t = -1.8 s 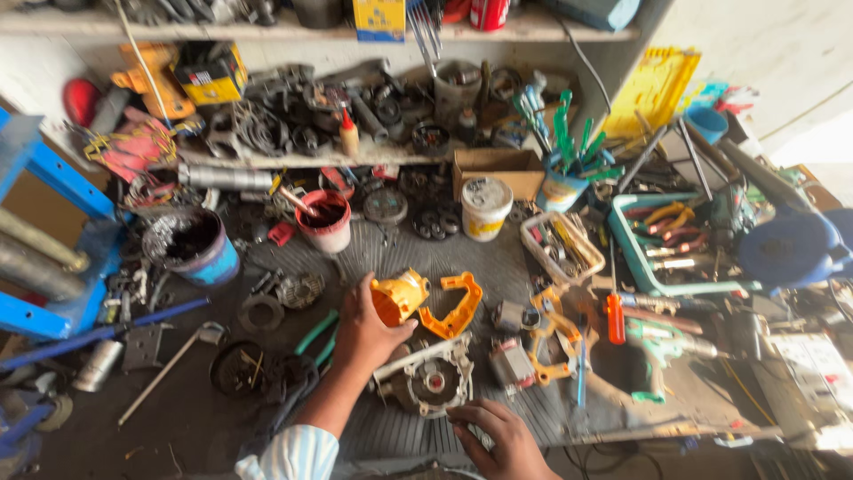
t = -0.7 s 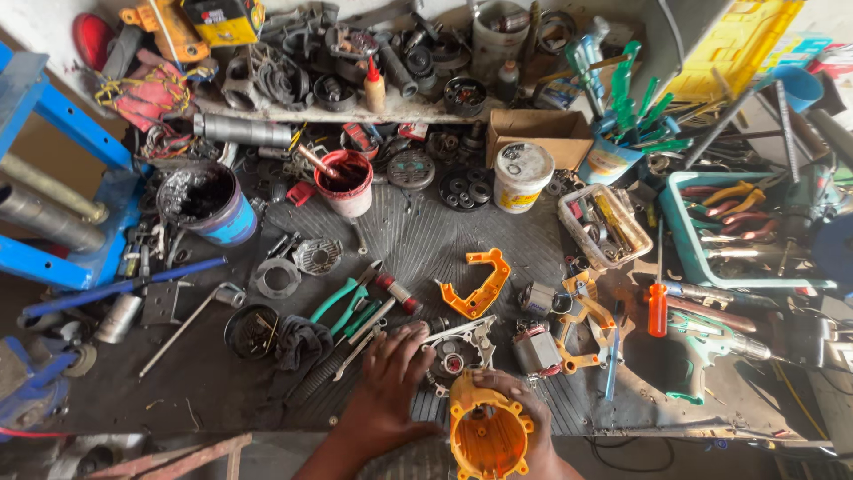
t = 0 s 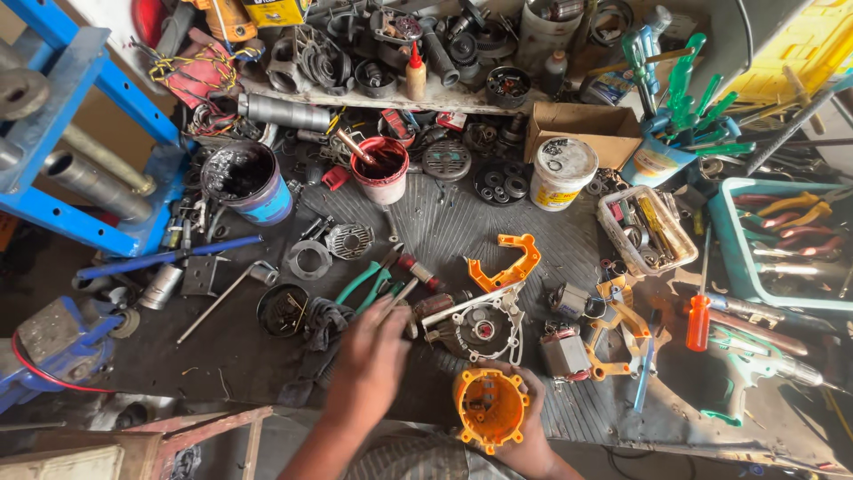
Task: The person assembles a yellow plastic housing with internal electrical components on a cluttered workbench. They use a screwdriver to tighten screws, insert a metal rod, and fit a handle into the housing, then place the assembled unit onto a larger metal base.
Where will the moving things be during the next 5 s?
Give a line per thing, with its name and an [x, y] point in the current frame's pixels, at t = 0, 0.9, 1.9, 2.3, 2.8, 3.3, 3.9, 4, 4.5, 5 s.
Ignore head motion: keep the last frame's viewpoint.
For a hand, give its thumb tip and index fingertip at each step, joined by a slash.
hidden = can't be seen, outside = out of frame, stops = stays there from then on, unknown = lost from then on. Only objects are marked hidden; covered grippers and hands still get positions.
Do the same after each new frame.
yellow plastic motor housing: [490, 405] [465, 416] [435, 410] [440, 404] [425, 391] [450, 384] [459, 362] [456, 362] [453, 362] [449, 353]
left hand: [400, 343]/[398, 309] [371, 358]/[358, 338] [413, 400]/[419, 377] [418, 394]/[425, 367] [394, 354]/[403, 342] [398, 369]/[410, 350] [405, 411]/[401, 399] [370, 402]/[377, 411] [428, 397]/[432, 396] [451, 383]/[451, 366]
right hand: [456, 431]/[510, 368] [462, 453]/[496, 376] [436, 442]/[468, 404] [429, 447]/[480, 395] [420, 443]/[440, 384] [445, 419]/[484, 354] [463, 399]/[486, 339] [457, 398]/[483, 337] [444, 400]/[469, 332] [452, 395]/[459, 343]

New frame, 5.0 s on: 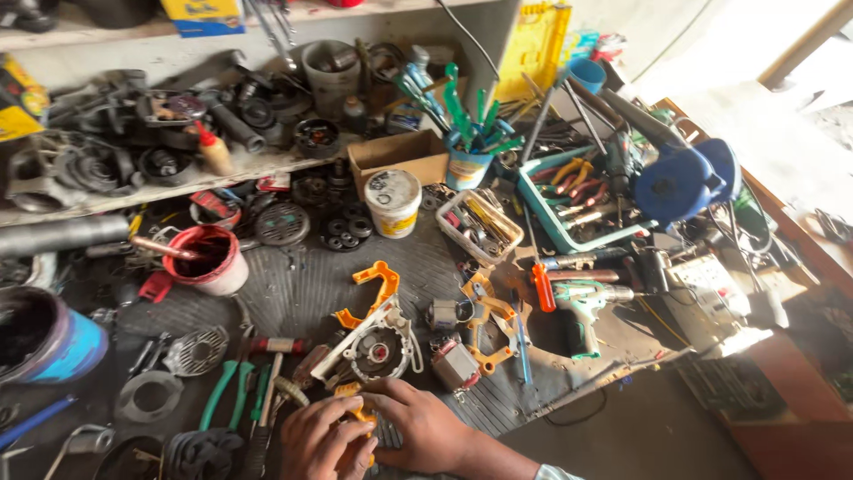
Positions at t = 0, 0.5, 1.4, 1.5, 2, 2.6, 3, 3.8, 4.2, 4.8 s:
yellow plastic motor housing: [355, 416] [354, 419] [334, 427] [303, 454] [303, 454] [303, 454] [303, 454] [309, 449] [371, 443] [370, 454]
orange-handled screwdriver: [540, 271] [540, 271] [448, 368] [360, 436] [418, 427] [365, 434] [356, 453] outside outside outside
left hand: [370, 443]/[363, 426] [379, 451]/[364, 430] [337, 433]/[340, 384] [310, 419]/[337, 388] [91, 471]/[91, 453] [315, 474]/[325, 426] [321, 478]/[309, 473] outside/[165, 466] outside outside
right hand: [374, 455]/[361, 400] [407, 399]/[398, 381] [463, 387]/[452, 369] [409, 450]/[397, 431] [427, 443]/[416, 414] [404, 442]/[390, 412] [392, 461]/[384, 438] outside/[251, 473] outside/[367, 402] outside/[360, 403]

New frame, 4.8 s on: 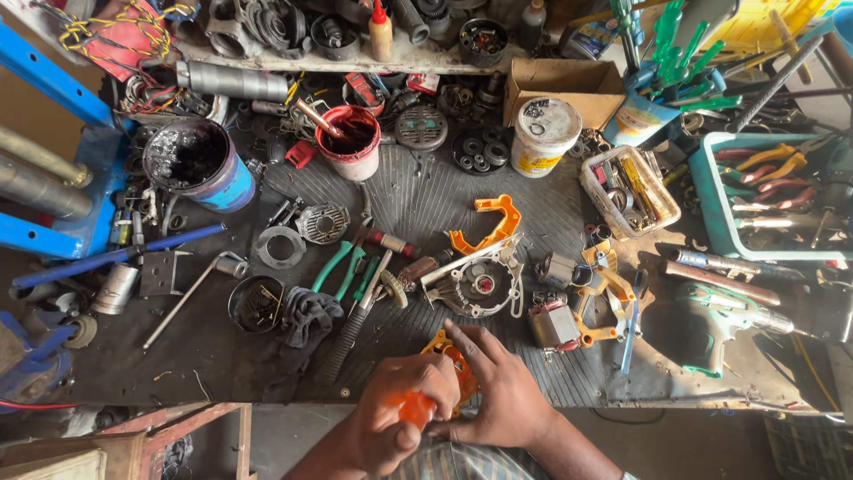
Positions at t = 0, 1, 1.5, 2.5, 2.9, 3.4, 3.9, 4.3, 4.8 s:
yellow plastic motor housing: [450, 371] [448, 383] [441, 383] [438, 374] [449, 367] [452, 392] [442, 377] [439, 370] [453, 393]
orange-handled screwdriver: [418, 403] [440, 368] [448, 340] [410, 420] [408, 414] [449, 370] [415, 429] [425, 398] [426, 407]
left hand: [408, 436]/[438, 414] [459, 386]/[463, 372] [461, 328]/[461, 347] outside [406, 444]/[402, 445] [473, 361]/[454, 379] outside [437, 411]/[430, 419] [484, 351]/[465, 373]
right hand: [440, 431]/[449, 322] [438, 419]/[444, 340] [438, 424]/[445, 349] [434, 421]/[438, 330] [449, 411]/[450, 321] [447, 424]/[445, 364] [439, 424]/[446, 334] [437, 420]/[442, 331] [442, 419]/[446, 371]

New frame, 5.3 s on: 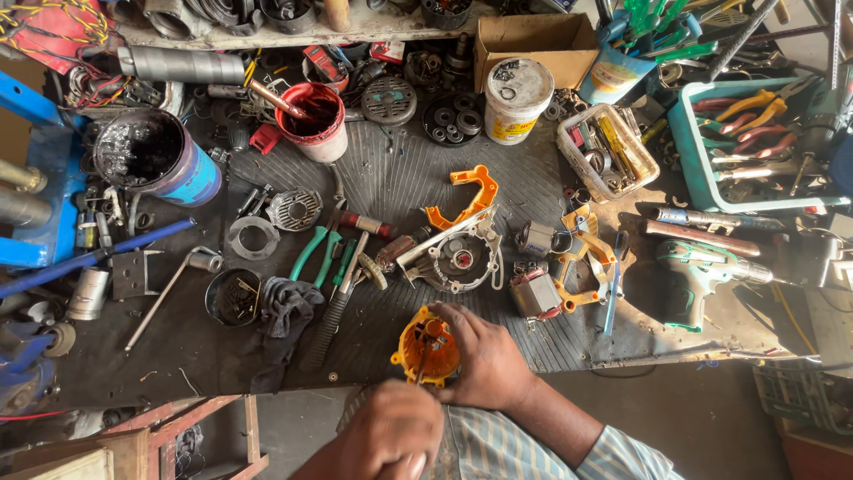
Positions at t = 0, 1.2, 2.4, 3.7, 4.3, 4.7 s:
orange-handled screwdriver: [413, 393] hidden [338, 390] hidden hidden hidden
left hand: [419, 463]/[408, 452] [418, 376]/[406, 387] [341, 403]/[342, 409] [359, 405]/[357, 409] [404, 375]/[400, 385] [422, 364]/[415, 375]
right hand: [428, 388]/[438, 303] [424, 387]/[444, 314] [390, 400]/[449, 323] [408, 401]/[433, 311] [402, 385]/[412, 333] [410, 384]/[409, 345]

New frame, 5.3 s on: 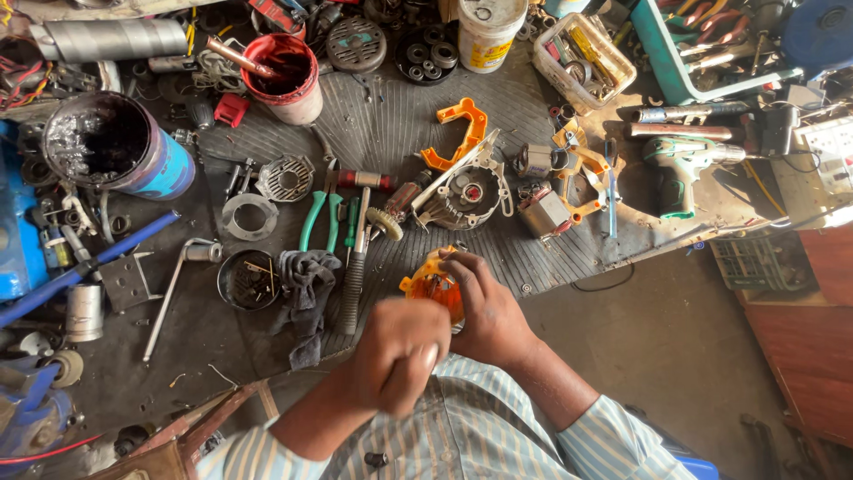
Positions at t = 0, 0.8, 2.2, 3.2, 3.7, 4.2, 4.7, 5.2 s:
yellow plastic motor housing: [436, 287] [447, 276] [438, 281] [475, 272] [475, 284] [489, 288] [488, 284] [483, 289]
orange-handled screwdriver: hidden hidden hidden [297, 290] [329, 257] [392, 342] [483, 340] [482, 329]
left hand: [429, 354]/[423, 361] [463, 305]/[456, 312] [438, 317]/[430, 332] [353, 343]/[358, 335] [392, 289]/[392, 284] [396, 385]/[395, 384] [518, 422]/[479, 414] [527, 413]/[499, 401]
right hand: [431, 333]/[445, 263] [434, 326]/[429, 288] [432, 327]/[447, 258] [469, 304]/[506, 262] [494, 298]/[502, 262] [522, 276]/[492, 266] [517, 267]/[487, 258] [510, 268]/[485, 255]

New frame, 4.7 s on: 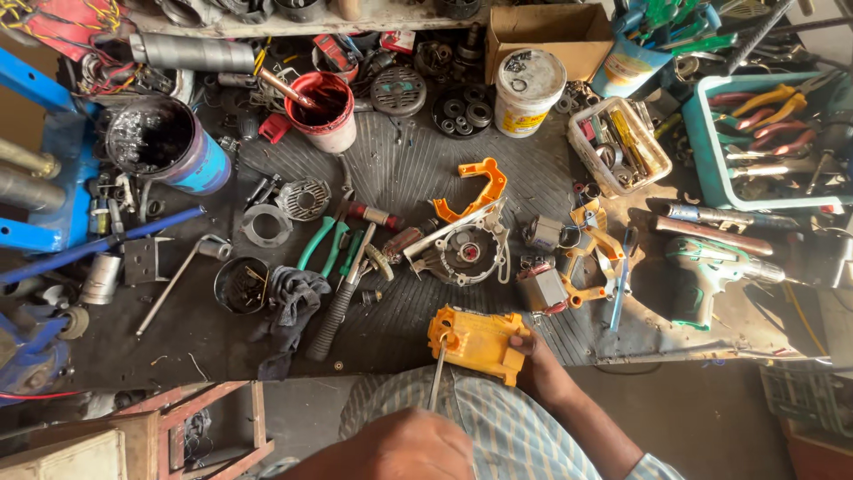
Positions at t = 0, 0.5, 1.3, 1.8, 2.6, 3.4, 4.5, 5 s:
yellow plastic motor housing: [477, 343] [471, 346] [472, 362] [474, 340] [499, 336] [489, 332] [475, 314] [465, 342]
orange-handled screwdriver: [432, 407] [440, 392] [402, 394] [369, 395] [314, 260] stops
small black brush holder: [372, 297] [372, 297] [372, 297] [372, 297] hidden [413, 302] [215, 297] hidden
small black brush holder: hidden hidden hidden [430, 293] [430, 293] [431, 299] [194, 294] hidden
left hand: outside outside/[442, 474] outside/[451, 469] outside [390, 313]/[382, 298] [425, 308]/[412, 290] [234, 296]/[218, 270] [238, 298]/[226, 284]
right hand: [508, 334]/[485, 315] [502, 333]/[484, 311] [505, 364]/[474, 322] [501, 346]/[492, 306] [509, 380]/[527, 318] [504, 377]/[515, 321] [489, 363]/[507, 303] [461, 374]/[492, 300]

